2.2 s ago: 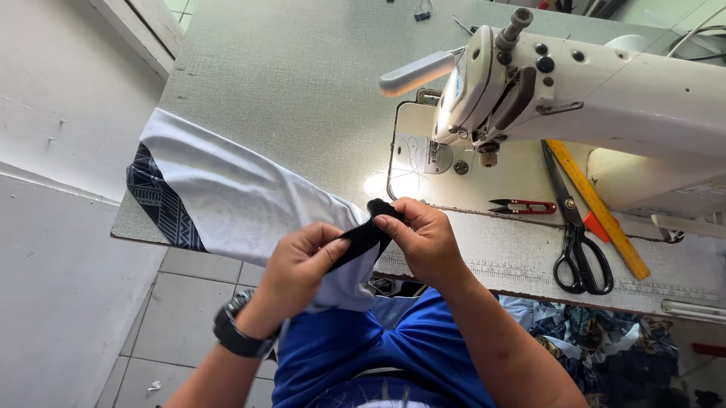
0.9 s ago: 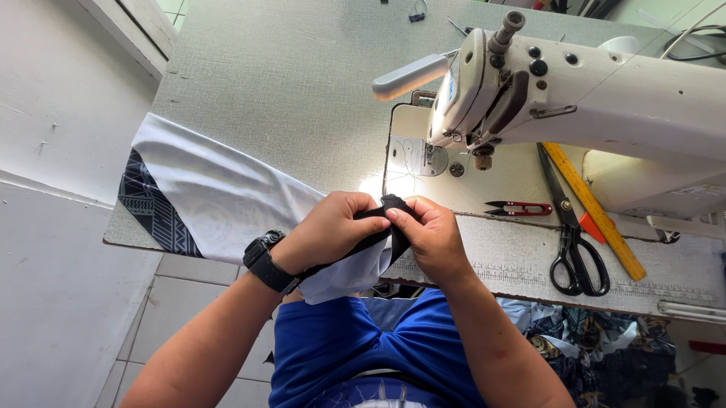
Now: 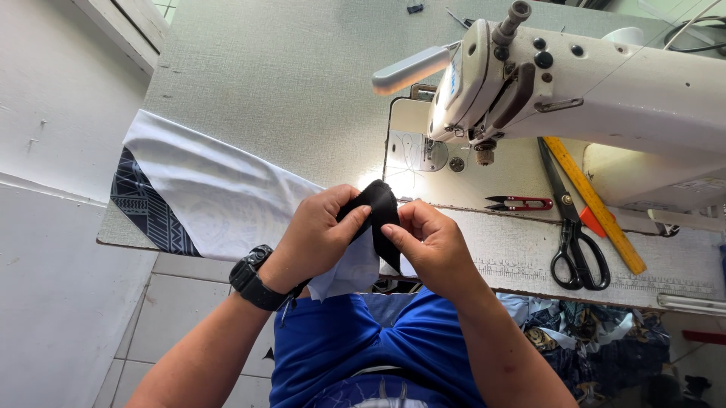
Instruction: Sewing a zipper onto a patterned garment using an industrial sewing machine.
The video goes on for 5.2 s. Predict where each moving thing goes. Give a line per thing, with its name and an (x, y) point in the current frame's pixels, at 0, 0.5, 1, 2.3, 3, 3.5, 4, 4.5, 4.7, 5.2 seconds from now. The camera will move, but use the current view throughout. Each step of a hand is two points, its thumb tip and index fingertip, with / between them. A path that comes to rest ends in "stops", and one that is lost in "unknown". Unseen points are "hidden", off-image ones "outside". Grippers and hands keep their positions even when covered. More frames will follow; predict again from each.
left hand: (366, 204)/(366, 214) (369, 207)/(371, 217) (365, 203)/(367, 218) (372, 217)/(367, 226) (366, 209)/(369, 216) (369, 214)/(370, 220) (373, 211)/(374, 219) (374, 214)/(372, 214) stops
right hand: (387, 228)/(389, 228) (389, 217)/(391, 211) (378, 212)/(378, 207) (379, 217)/(383, 221) (389, 224)/(368, 213) (394, 219)/(378, 212) (398, 216)/(384, 211) (391, 220)/(385, 209) (389, 220)/(384, 213) (418, 199)/(384, 193)

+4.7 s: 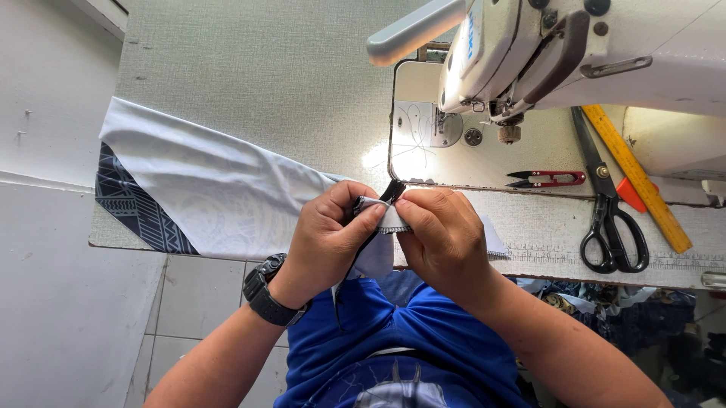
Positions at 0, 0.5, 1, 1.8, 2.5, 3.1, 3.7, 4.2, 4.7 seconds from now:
white patterned garment with black collar and zipper: (240, 199) (244, 198) (245, 200) (244, 200) (251, 200) (244, 201) (175, 200) (242, 138) (256, 141)
left hand: (380, 208)/(379, 207) (384, 209)/(380, 210) (376, 211)/(375, 212) (367, 204)/(367, 205) (376, 216)/(371, 211) (383, 223)/(385, 209) (206, 108)/(214, 126) (413, 165)/(398, 169) (416, 161)/(398, 160)
right hand: (400, 212)/(394, 206) (432, 191)/(393, 180) (400, 217)/(390, 205) (388, 242)/(381, 241) (411, 240)/(405, 252) (386, 215)/(387, 219) (232, 112)/(233, 117) (479, 197)/(484, 181) (429, 197)/(424, 169)

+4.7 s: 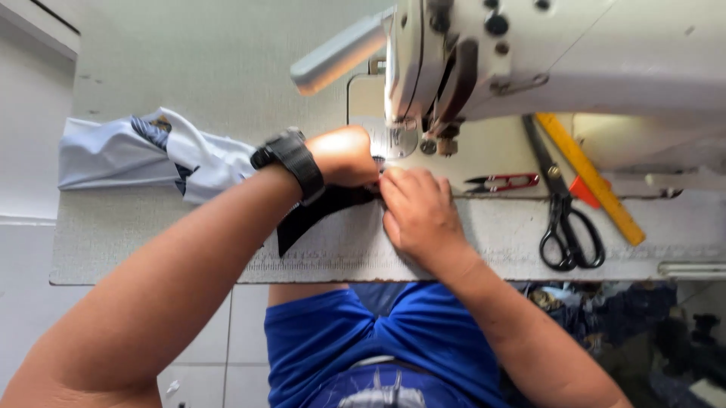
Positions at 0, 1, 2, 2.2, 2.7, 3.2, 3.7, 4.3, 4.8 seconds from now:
white patterned garment with black collar and zipper: (210, 164) (197, 152) (186, 169) (197, 163) (197, 161) (198, 173) (210, 164) (219, 163) (220, 164)
left hand: (376, 172)/(360, 172) (360, 205)/(354, 191) (369, 188)/(371, 176) (372, 182)/(372, 168) (371, 197)/(373, 185) (372, 201)/(375, 188) (385, 179)/(385, 165) (390, 164)/(387, 151) (387, 163)/(386, 149)
right hand: (386, 207)/(378, 180) (385, 207)/(376, 179) (384, 195)/(372, 171) (386, 190)/(377, 165) (388, 175)/(367, 143) (391, 162)/(416, 163) (405, 178)/(400, 169) (406, 170)/(409, 160) (418, 167)/(425, 173)

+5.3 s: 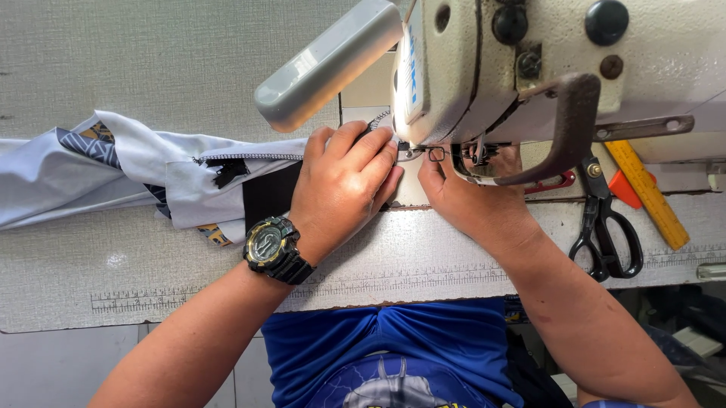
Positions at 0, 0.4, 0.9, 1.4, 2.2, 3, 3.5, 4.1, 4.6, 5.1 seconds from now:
white patterned garment with black collar and zipper: (187, 181) (192, 183) (188, 184) (188, 185) (171, 177) (125, 223) (100, 216) (66, 254) (54, 340) (58, 357)
red thread snips: (544, 182) (544, 182) (544, 182) (544, 182) (544, 182) (544, 182) (544, 182) (544, 182) (495, 174) (230, 262)
left hand: (398, 163)/(395, 147) (400, 165)/(396, 147) (399, 163)/(396, 147) (398, 163)/(394, 146) (387, 148)/(388, 127) (267, 101)/(236, 73) (225, 97)/(203, 68) (133, 119)/(99, 97) (142, 245)/(107, 226) (130, 270)/(98, 262)
right hand: (430, 153)/(441, 153) (432, 157)/(442, 155) (427, 165)/(444, 166) (420, 160)/(444, 156) (715, 282)/(704, 230) outside outside outside (511, 189)/(497, 167) (225, 266)/(208, 245)

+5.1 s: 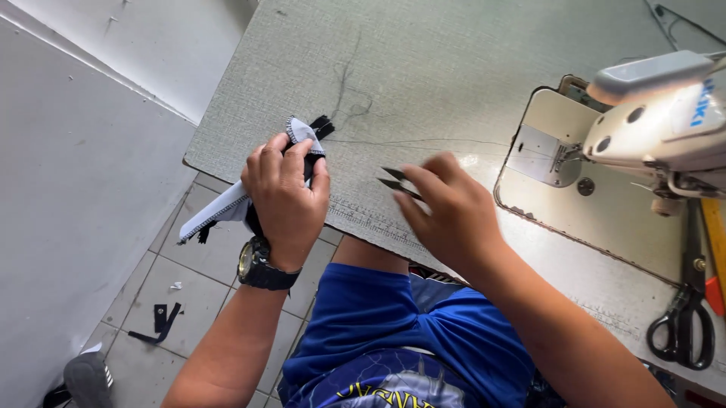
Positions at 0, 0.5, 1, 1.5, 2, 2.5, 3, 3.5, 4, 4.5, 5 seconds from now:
white patterned garment with black collar and zipper: (240, 198) (232, 197) (256, 192) (296, 203) (297, 203) (295, 203) (285, 160) (362, 174) (439, 165) (456, 166) (456, 160)
red thread snips: (415, 189) (339, 145) (380, 162) (459, 176) (455, 210) (413, 209) (592, 229) (686, 247) stops
tangle of dark thread: (352, 100) (352, 100) (352, 100) (441, 160) (445, 154) (445, 154) (445, 154) (445, 154) (445, 154) (445, 154) hidden
left hand: (319, 161)/(310, 142) (313, 157)/(304, 140) (348, 183)/(342, 169) (385, 219)/(384, 213) (381, 218)/(385, 215) (383, 223)/(384, 216) (363, 179)/(369, 154) (437, 206)/(448, 185) (540, 201)/(555, 182) (559, 200)/(568, 188) (560, 193)/(568, 184)
right hand: (401, 192)/(403, 170) (336, 149)/(342, 144) (378, 166)/(378, 152) (458, 185)/(452, 155) (447, 218)/(448, 194) (419, 206)/(418, 204) (585, 237)/(604, 218) (464, 39)/(499, 16) (585, 213)/(584, 200) (572, 207)/(572, 186) (577, 201)/(578, 176)

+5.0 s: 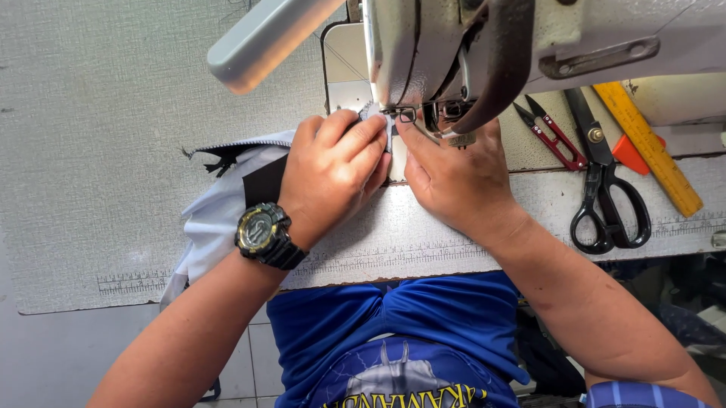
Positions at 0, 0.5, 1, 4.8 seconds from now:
white patterned garment with black collar and zipper: (244, 184) (241, 172) (239, 175) (162, 214)
left hand: (385, 150)/(387, 136) (383, 135)/(383, 123) (383, 133)/(378, 121) (251, 116)/(235, 100)
right hand: (413, 147)/(396, 120) (418, 144)/(397, 115) (415, 134)/(402, 111) (608, 153)/(606, 149)

